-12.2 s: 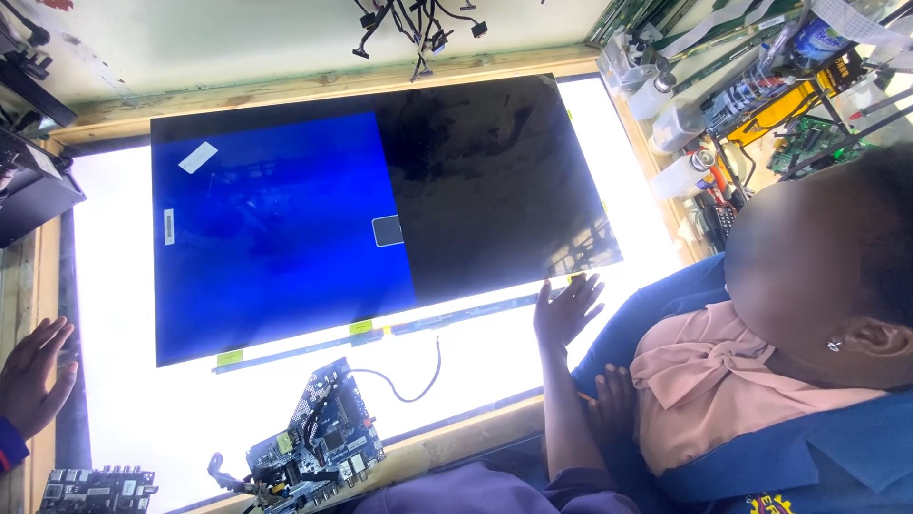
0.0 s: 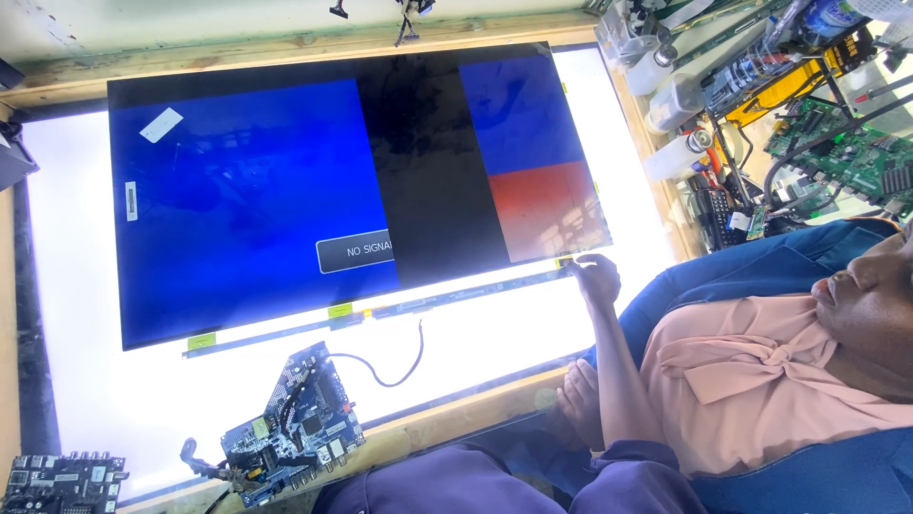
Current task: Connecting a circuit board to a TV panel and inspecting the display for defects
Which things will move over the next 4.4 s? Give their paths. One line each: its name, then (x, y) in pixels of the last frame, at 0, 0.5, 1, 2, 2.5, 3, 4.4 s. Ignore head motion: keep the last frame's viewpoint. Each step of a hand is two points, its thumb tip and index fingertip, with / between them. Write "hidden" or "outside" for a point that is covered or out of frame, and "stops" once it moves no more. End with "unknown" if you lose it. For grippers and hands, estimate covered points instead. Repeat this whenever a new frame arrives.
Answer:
long thin circuit board strip: (382, 313) (384, 313) (384, 310) (403, 303) (395, 306) (389, 308) (389, 310)

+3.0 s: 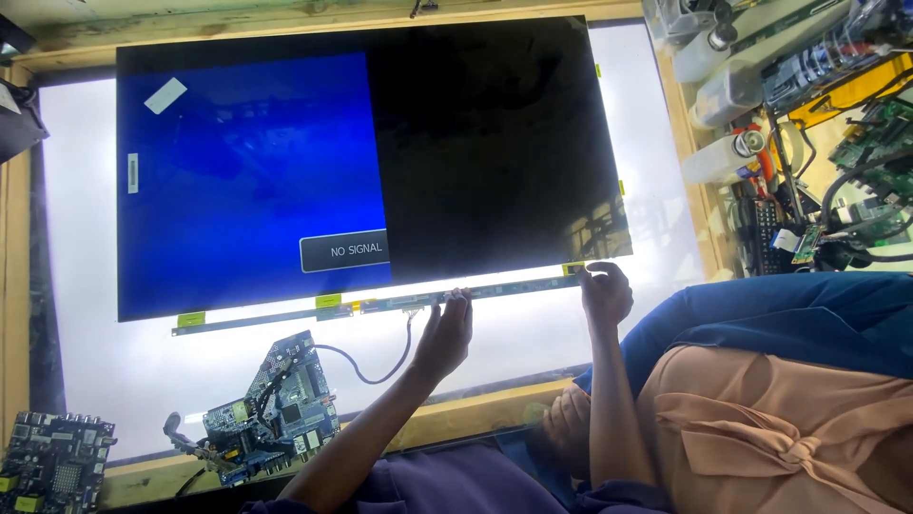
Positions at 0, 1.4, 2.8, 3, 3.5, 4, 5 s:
left hand: (463, 328)/(465, 293) (459, 309)/(466, 290) stops

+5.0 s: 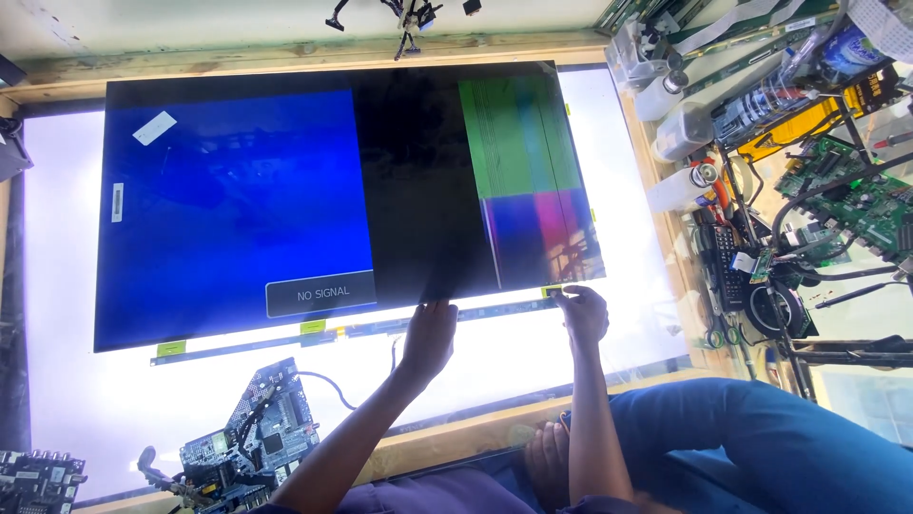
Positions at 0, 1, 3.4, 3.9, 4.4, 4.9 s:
long thin circuit board strip: (361, 330) (362, 328) (377, 326) (371, 324) (397, 311) (371, 320)
left hand: (446, 327)/(448, 319) (446, 324)/(449, 318) (444, 323)/(448, 315) (469, 323)/(462, 325) (469, 300)/(474, 281) (449, 313)/(453, 305)

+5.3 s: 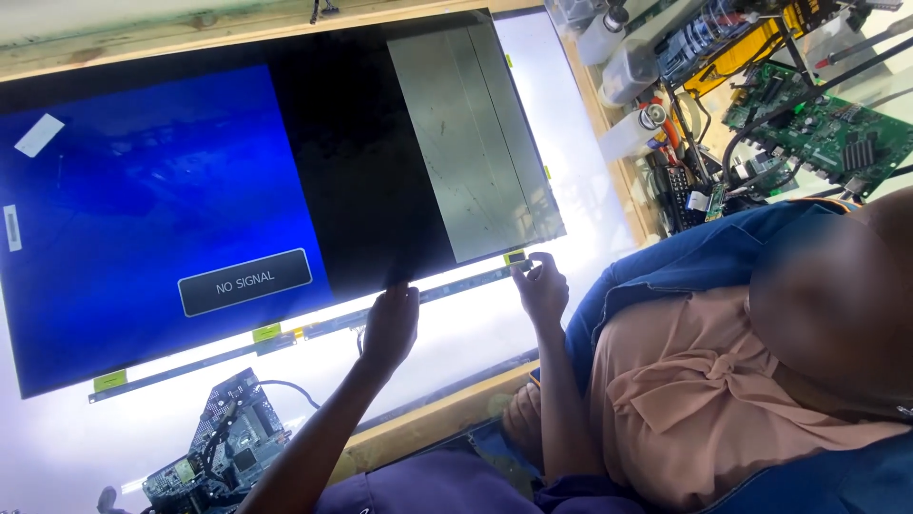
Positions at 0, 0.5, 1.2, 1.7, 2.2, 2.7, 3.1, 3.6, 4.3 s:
right hand: (516, 271)/(530, 261) (492, 292)/(505, 270) (485, 298)/(506, 272) (485, 296)/(506, 270) (481, 293)/(506, 266) stops

